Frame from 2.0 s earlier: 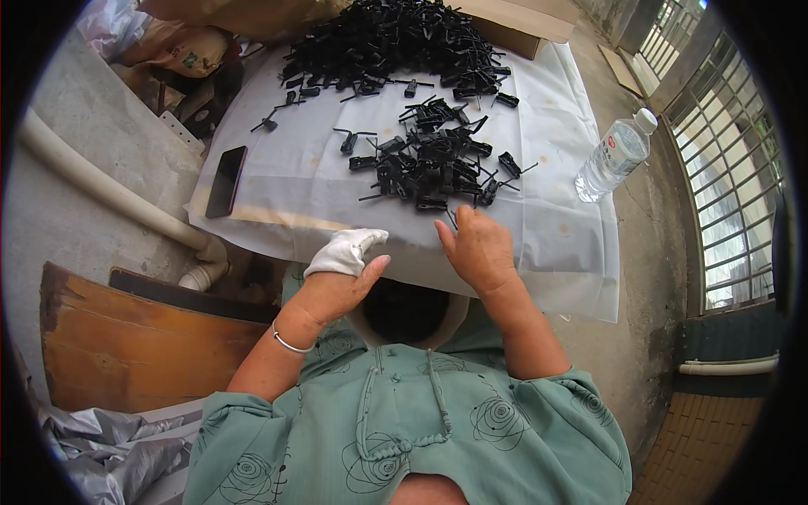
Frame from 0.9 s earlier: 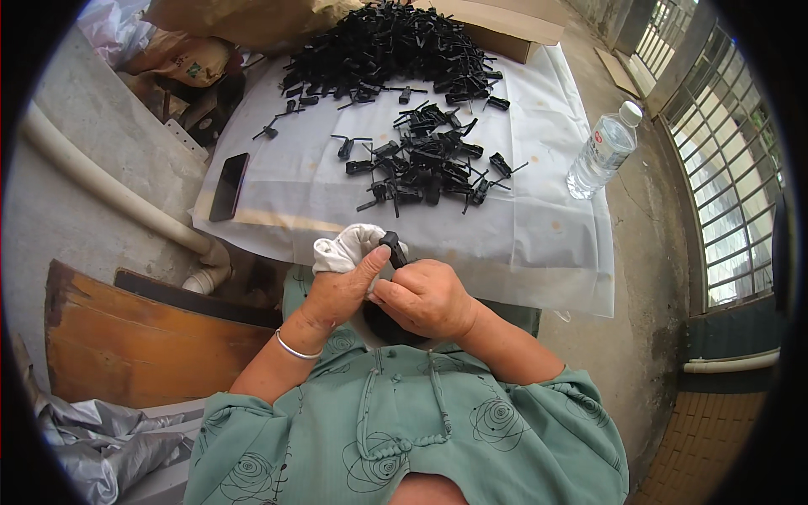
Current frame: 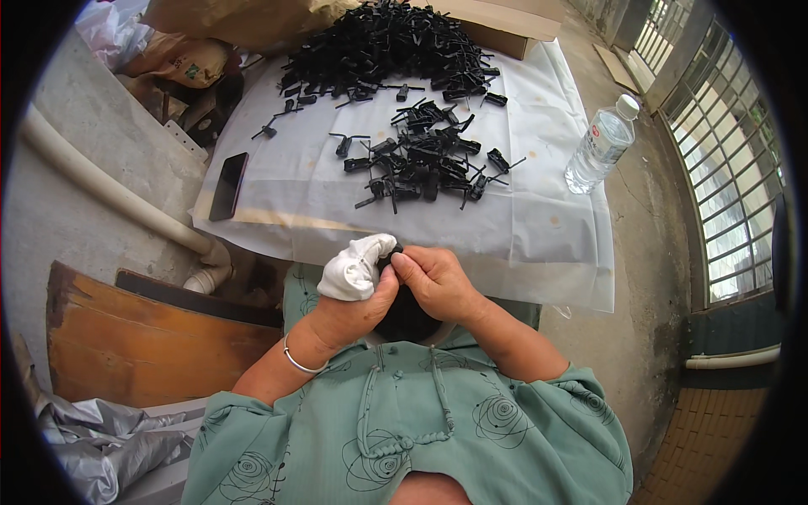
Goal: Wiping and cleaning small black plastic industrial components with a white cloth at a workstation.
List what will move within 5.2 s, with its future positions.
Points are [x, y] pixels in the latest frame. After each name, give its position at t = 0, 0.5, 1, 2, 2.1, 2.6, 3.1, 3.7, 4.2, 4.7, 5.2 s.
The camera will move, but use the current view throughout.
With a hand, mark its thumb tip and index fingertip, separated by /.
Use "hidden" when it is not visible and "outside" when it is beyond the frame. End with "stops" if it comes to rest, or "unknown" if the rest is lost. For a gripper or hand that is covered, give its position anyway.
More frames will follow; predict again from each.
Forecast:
small metal trimming knife: hidden [402, 270] [405, 255] hidden hidden hidden hidden hidden [400, 260] [377, 257] [385, 252]
black plastic clip: [385, 259] [368, 243] [378, 259] hidden hidden hidden hidden hidden hidden hidden hidden
black plastic clip: hidden hidden hidden [387, 239] [381, 255] [389, 250] [379, 254] [378, 257] [359, 240] [364, 250] hidden
left hand: [390, 271]/[388, 244] [376, 255]/[375, 231] [385, 274]/[393, 251] [371, 228]/[385, 232] [376, 233]/[387, 238] [382, 250]/[387, 235] [384, 262]/[382, 239] [381, 266]/[380, 244] [365, 247]/[367, 219] [369, 261]/[378, 239] [365, 265]/[370, 242]
right hand: [391, 261]/[397, 276] [398, 273]/[399, 267] [397, 258]/[404, 261] [405, 245]/[395, 227] [405, 258]/[390, 241] [388, 255]/[394, 246] [385, 252]/[391, 268] [382, 253]/[382, 270] [390, 264]/[386, 250] [379, 258]/[388, 263] [373, 207]/[388, 205]

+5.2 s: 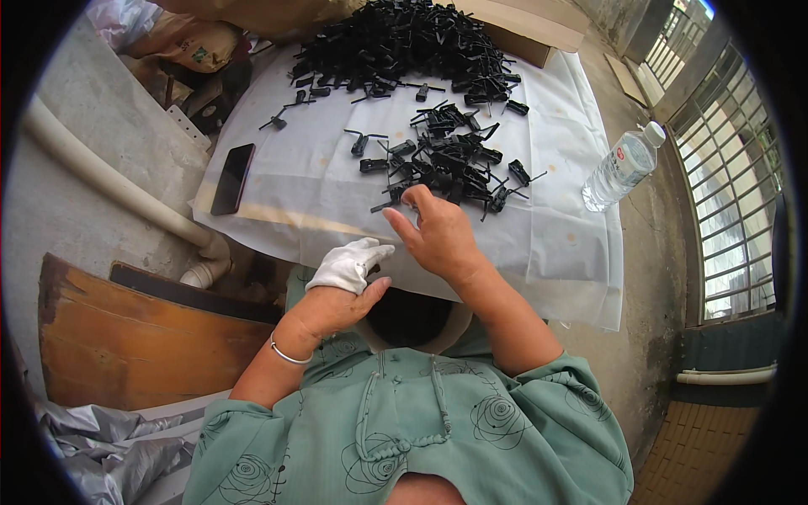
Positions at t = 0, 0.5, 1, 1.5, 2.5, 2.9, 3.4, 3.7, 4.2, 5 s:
small metal trimming knife: [403, 262] [413, 257] [422, 253] hidden hidden hidden [416, 262] [398, 265] [411, 257] [434, 245]
black plastic clip: [395, 196] [398, 254] [400, 269] [396, 255] [394, 257] [392, 260] [394, 265] [386, 260] hidden hidden
black plastic clip: [417, 198] [417, 198] [417, 198] [417, 198] [417, 198] [417, 198] [417, 198] [417, 198] [417, 198] [410, 264]
left hand: [379, 272]/[385, 248] [374, 240]/[400, 247] [389, 265]/[397, 254] [395, 267]/[397, 246] [396, 273]/[397, 252] [396, 268]/[392, 244] [392, 272]/[402, 247] [391, 270]/[401, 250] [376, 254]/[384, 229] [408, 262]/[413, 244]
right hand: [390, 212]/[405, 210] [413, 261]/[405, 236] [416, 281]/[402, 255] [404, 260]/[410, 267] [397, 262]/[402, 276] [402, 261]/[404, 275] [402, 273]/[406, 267] [399, 269]/[404, 276] [420, 212]/[431, 206] [414, 248]/[425, 248]

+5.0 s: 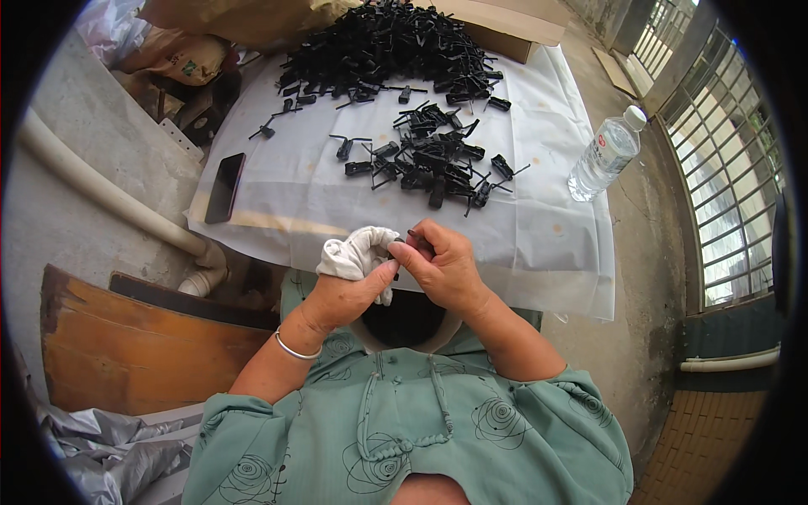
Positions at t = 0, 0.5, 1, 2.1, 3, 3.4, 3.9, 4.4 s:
small metal trimming knife: [418, 242] [414, 252] [410, 262] hidden [406, 250] [411, 254] [418, 260] [417, 269]
black plastic clip: [395, 261] [383, 257] [373, 248] hidden hidden hidden hidden hidden
black plastic clip: [437, 196] [437, 196] [437, 196] [438, 201] [393, 247] [392, 254] [389, 255] [384, 255]
left hand: [393, 260]/[398, 242] [386, 266]/[386, 241] [377, 257]/[383, 230] [385, 252]/[389, 242] [393, 263]/[396, 240] [396, 263]/[394, 236] [388, 263]/[396, 236] [385, 264]/[392, 244]
right hand: [398, 245]/[410, 246] [391, 253]/[393, 267] [398, 264]/[399, 255] [430, 209]/[450, 208] [404, 250]/[409, 257] [398, 250]/[404, 268] [402, 263]/[406, 258] [390, 257]/[400, 267]

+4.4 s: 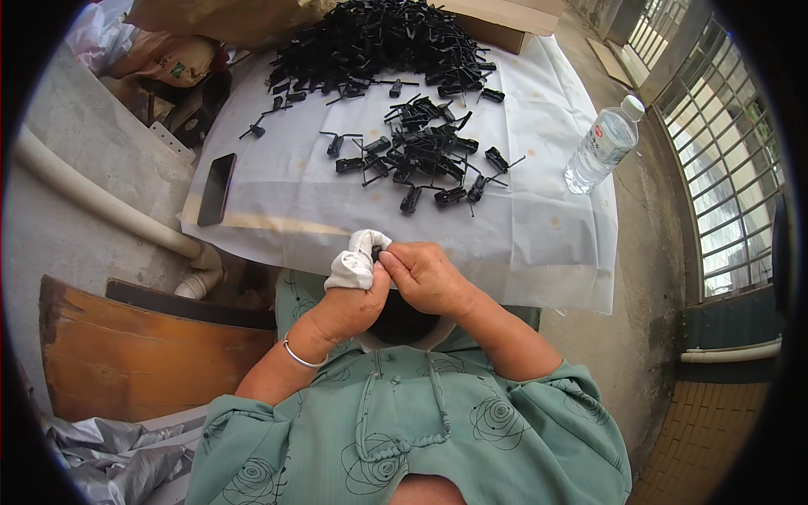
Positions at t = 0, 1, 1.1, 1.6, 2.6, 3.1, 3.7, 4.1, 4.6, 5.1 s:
small metal trimming knife: [412, 267] [412, 285] [411, 272] [406, 242] [401, 267] [396, 258] hidden hidden hidden hidden
black plastic clip: hidden [396, 295] [398, 284] [390, 263] [365, 242] [376, 255] [388, 262] hidden hidden hidden
black plastic clip: [449, 197] [449, 197] [449, 197] [449, 197] [449, 197] [449, 197] [449, 197] [437, 206] [401, 300] hidden
left hand: [379, 262]/[386, 242] [389, 295]/[398, 277] [395, 290]/[400, 270] [384, 263]/[392, 242] [372, 252]/[373, 225] [380, 268]/[390, 247] [393, 274]/[395, 255] [383, 254]/[391, 227] [392, 276]/[395, 264] [328, 271]/[328, 259]
right hand: [384, 255]/[395, 265] [410, 298]/[417, 287] [402, 291]/[408, 284] [387, 249]/[400, 252] [394, 276]/[396, 269] [399, 259]/[404, 264] [395, 262]/[397, 273] [461, 215]/[469, 213] [420, 248]/[422, 260] [417, 310]/[424, 311]

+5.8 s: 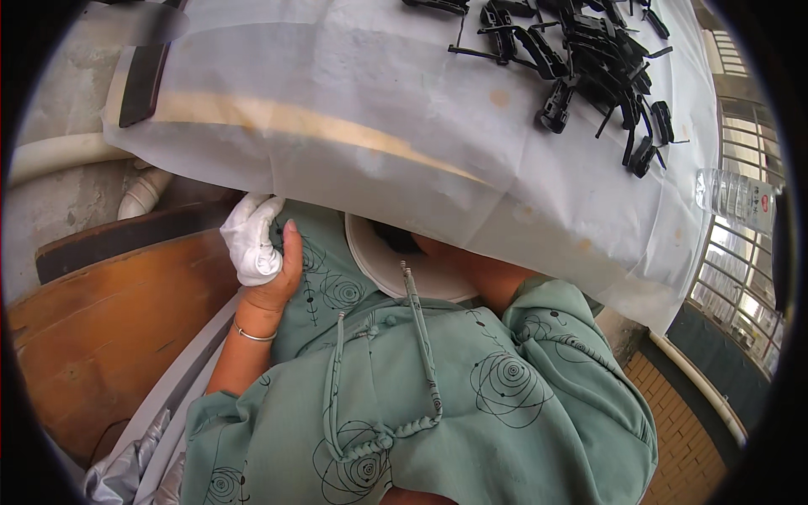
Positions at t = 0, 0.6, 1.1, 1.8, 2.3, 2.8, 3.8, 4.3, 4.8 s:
small metal trimming knife: hidden hidden hidden [366, 273] [461, 244] [583, 205] [560, 216] [549, 222] [561, 220]
black plastic clip: hidden hidden hidden hidden [555, 331] [580, 239] [545, 245] [527, 227] [550, 245]
left hand: [287, 223]/[281, 200] [360, 246]/[371, 231] [311, 237]/[300, 214] [345, 234]/[367, 218] [549, 274]/[547, 205] [541, 239]/[556, 186] [516, 229]/[537, 190] [506, 217]/[522, 155] [520, 244]/[542, 206]
right hand: [418, 232]/[421, 225] [421, 269]/[431, 262] [450, 247]/[451, 241] [402, 285]/[373, 266] [506, 314]/[546, 271] [567, 214]/[567, 215] [521, 209]/[506, 215] [528, 228]/[529, 218] [535, 231]/[534, 225]

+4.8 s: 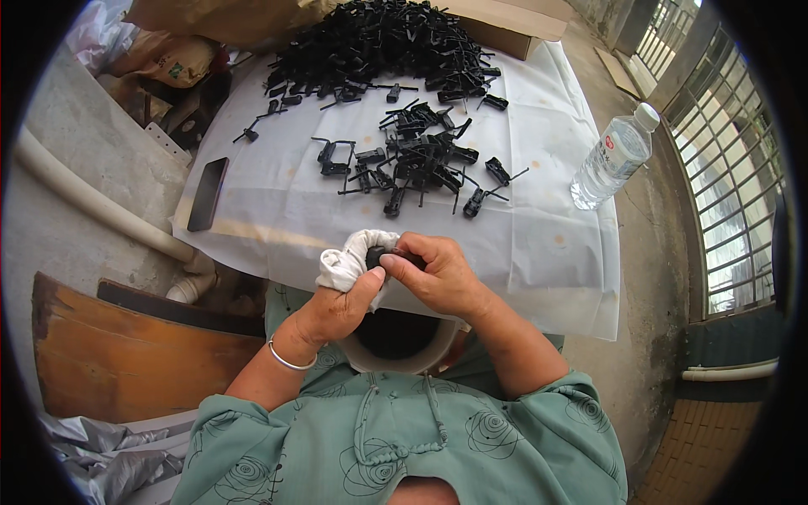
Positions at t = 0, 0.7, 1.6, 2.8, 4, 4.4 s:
black plastic clip: [473, 203] [474, 202] [394, 278] [354, 240] [335, 264] hidden
left hand: [378, 272]/[393, 253] [391, 286]/[402, 256] [391, 282]/[397, 254] [361, 249]/[359, 218] [344, 275]/[344, 253] [349, 275]/[353, 253]
right hand: [385, 264]/[396, 267] [454, 220]/[472, 230] [392, 258]/[402, 263] [390, 275]/[392, 266] [341, 263]/[352, 275] [393, 217]/[413, 196]

